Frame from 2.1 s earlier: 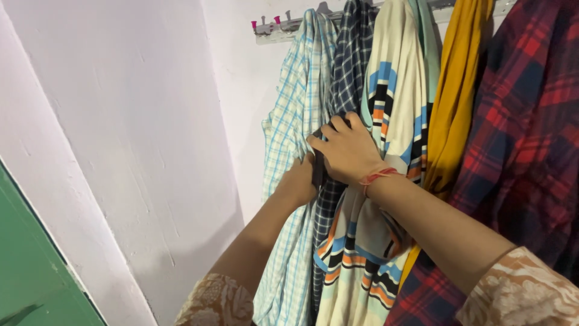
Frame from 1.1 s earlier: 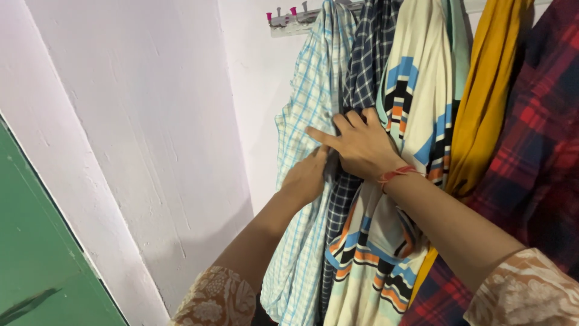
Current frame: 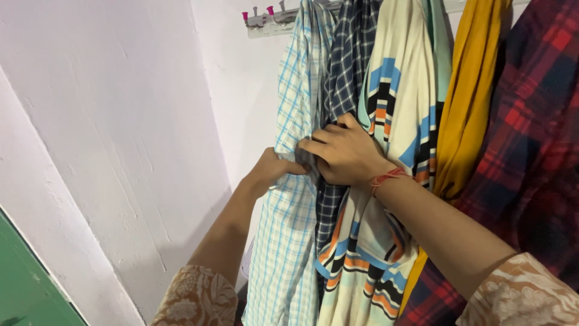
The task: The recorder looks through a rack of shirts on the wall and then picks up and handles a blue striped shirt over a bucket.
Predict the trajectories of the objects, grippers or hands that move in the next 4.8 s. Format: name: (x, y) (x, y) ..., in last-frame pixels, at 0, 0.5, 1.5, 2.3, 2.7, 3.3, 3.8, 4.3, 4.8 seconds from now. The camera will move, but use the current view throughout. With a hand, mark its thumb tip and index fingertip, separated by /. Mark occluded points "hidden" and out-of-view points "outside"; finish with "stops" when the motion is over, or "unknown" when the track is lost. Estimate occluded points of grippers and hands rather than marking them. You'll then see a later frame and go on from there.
white and light blue plaid shirt: (291, 163) (290, 162) (289, 170) (276, 184) stops
navy checked shirt: (341, 107) (339, 108) (337, 113) (318, 122) (307, 128) (312, 136) stops
cream shirt with blue, black and orange stripes: (383, 168) (380, 168) (378, 173) (356, 192) (351, 198) (355, 197) (349, 186) (352, 190) (355, 190)
left hand: (304, 171)/(306, 164) (306, 169)/(289, 153) (318, 185)/(298, 134) (324, 194)/(316, 153) (340, 200)/(328, 168) (377, 238)/(376, 220) (312, 223)/(309, 214) (324, 238)/(328, 221) (358, 236)/(357, 226)
right hand: (321, 158)/(303, 145) (309, 163)/(306, 145) (321, 167)/(317, 159) (337, 184)/(334, 171) (344, 195)/(344, 182) (365, 188)/(367, 182) (360, 214)/(360, 203) (355, 228)/(355, 220) (369, 229)/(372, 217)

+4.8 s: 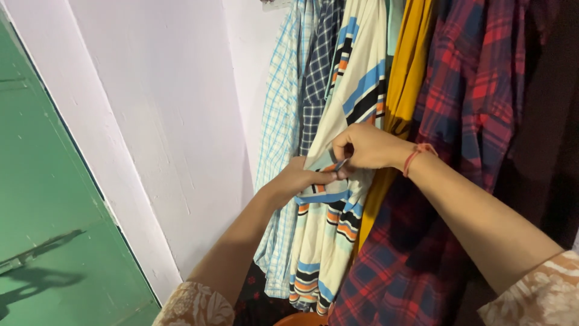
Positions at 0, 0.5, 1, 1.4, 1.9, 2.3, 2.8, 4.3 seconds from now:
cream shirt with blue, black and orange stripes: (340, 147) (338, 149) (342, 154) (339, 155) (331, 160) (327, 159) (296, 323) (296, 323)
left hand: (333, 180)/(336, 174) (333, 196)/(319, 154) (313, 160)/(312, 157) (311, 182)/(303, 174) (259, 208)/(267, 198) (244, 216)/(251, 209) (248, 249)/(254, 244) outside
right hand: (344, 175)/(347, 165) (348, 177)/(339, 174) (342, 162)/(340, 150) (333, 175)/(338, 170) (275, 202)/(278, 200) (273, 195)/(274, 193) (268, 235)/(272, 234) outside

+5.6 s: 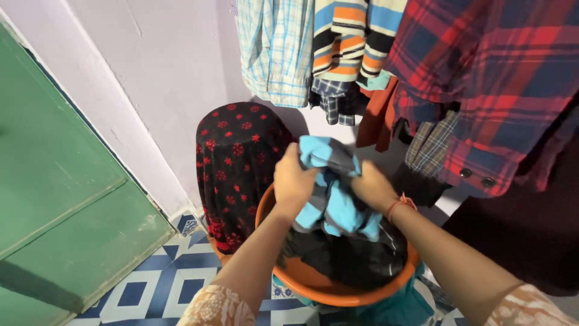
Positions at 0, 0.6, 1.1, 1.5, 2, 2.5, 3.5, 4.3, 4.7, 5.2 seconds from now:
blue and dark grey striped shirt: (333, 188) (347, 188) (305, 185) (288, 201) (210, 233) (146, 279) (124, 287) (170, 269) (219, 287) outside
left hand: (318, 166)/(303, 153) (339, 174)/(323, 141) (285, 138)/(282, 128) (257, 179)/(252, 163) (198, 201)/(188, 185) (159, 221)/(159, 203) (130, 244)/(120, 225) (151, 243)/(130, 230) (215, 267)/(193, 218) (166, 224)/(178, 224)
right hand: (349, 176)/(355, 171) (348, 146)/(339, 135) (330, 208)/(326, 168) (328, 157)/(329, 140) (271, 169)/(273, 149) (225, 185)/(228, 158) (193, 201)/(188, 173) (205, 195)/(214, 190) (213, 193)/(225, 191) (181, 220)/(188, 220)

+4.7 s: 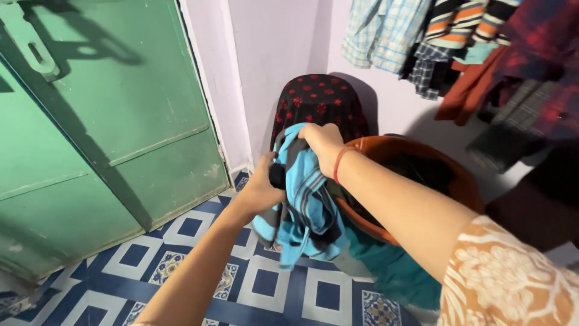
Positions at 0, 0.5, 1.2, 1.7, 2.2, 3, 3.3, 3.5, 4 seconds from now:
blue and dark grey striped shirt: (300, 197) (299, 211) (284, 219) (288, 211) (279, 207) (277, 223) (264, 218) stops
left hand: (287, 194)/(275, 153) (262, 146)/(267, 151) (263, 136)/(244, 140) (252, 177)/(240, 149) (237, 175)/(227, 151) (279, 148)/(267, 144) (266, 162)/(258, 158) (255, 181)/(248, 159) (236, 188)/(223, 185)
right hand: (301, 131)/(305, 137) (288, 134)/(286, 141) (296, 149)/(291, 130) (306, 118)/(304, 117) (305, 114)/(306, 115) (300, 111)/(299, 111) (281, 156)/(269, 146) (272, 157)/(271, 149) (280, 164)/(269, 158)

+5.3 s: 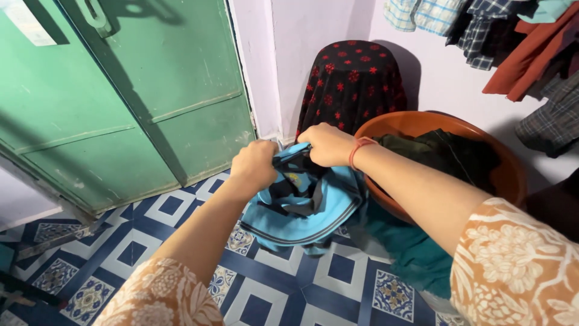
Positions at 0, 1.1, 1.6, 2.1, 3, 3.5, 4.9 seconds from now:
blue and dark grey striped shirt: (300, 199) (295, 191) (287, 213) (298, 207) (300, 209) (293, 205) (269, 215)
left hand: (268, 170)/(273, 157) (280, 150)/(281, 157) (288, 167)/(293, 158) (273, 167)/(279, 159) (271, 181)/(279, 169) (292, 169)/(280, 162) (279, 131)/(279, 132)
right hand: (316, 152)/(307, 152) (308, 150)/(309, 153) (299, 183)/(288, 152) (304, 174)/(302, 157) (326, 166)/(308, 162) (318, 163)/(312, 157) (288, 172)/(296, 165)

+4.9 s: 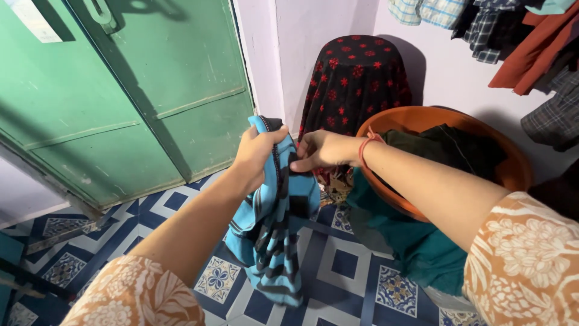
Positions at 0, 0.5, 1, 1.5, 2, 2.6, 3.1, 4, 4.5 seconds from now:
blue and dark grey striped shirt: (274, 210) (291, 194) (284, 197) (281, 214) (288, 215) (294, 217) (285, 214) stops
left hand: (284, 127)/(284, 129) (295, 153)/(287, 143) (297, 161)/(296, 146) (291, 178)/(286, 161) (292, 192)/(291, 179) (288, 172)/(293, 165) (284, 151)/(296, 163) (290, 150)/(302, 163) (297, 160)/(307, 172)
right hand: (293, 168)/(301, 161) (301, 155)/(295, 152) (297, 157)/(292, 142) (294, 162)/(293, 164) (289, 164)/(288, 159) (279, 158)/(282, 164) (289, 142)/(287, 147) (306, 158)/(307, 151) (319, 156)/(307, 149)

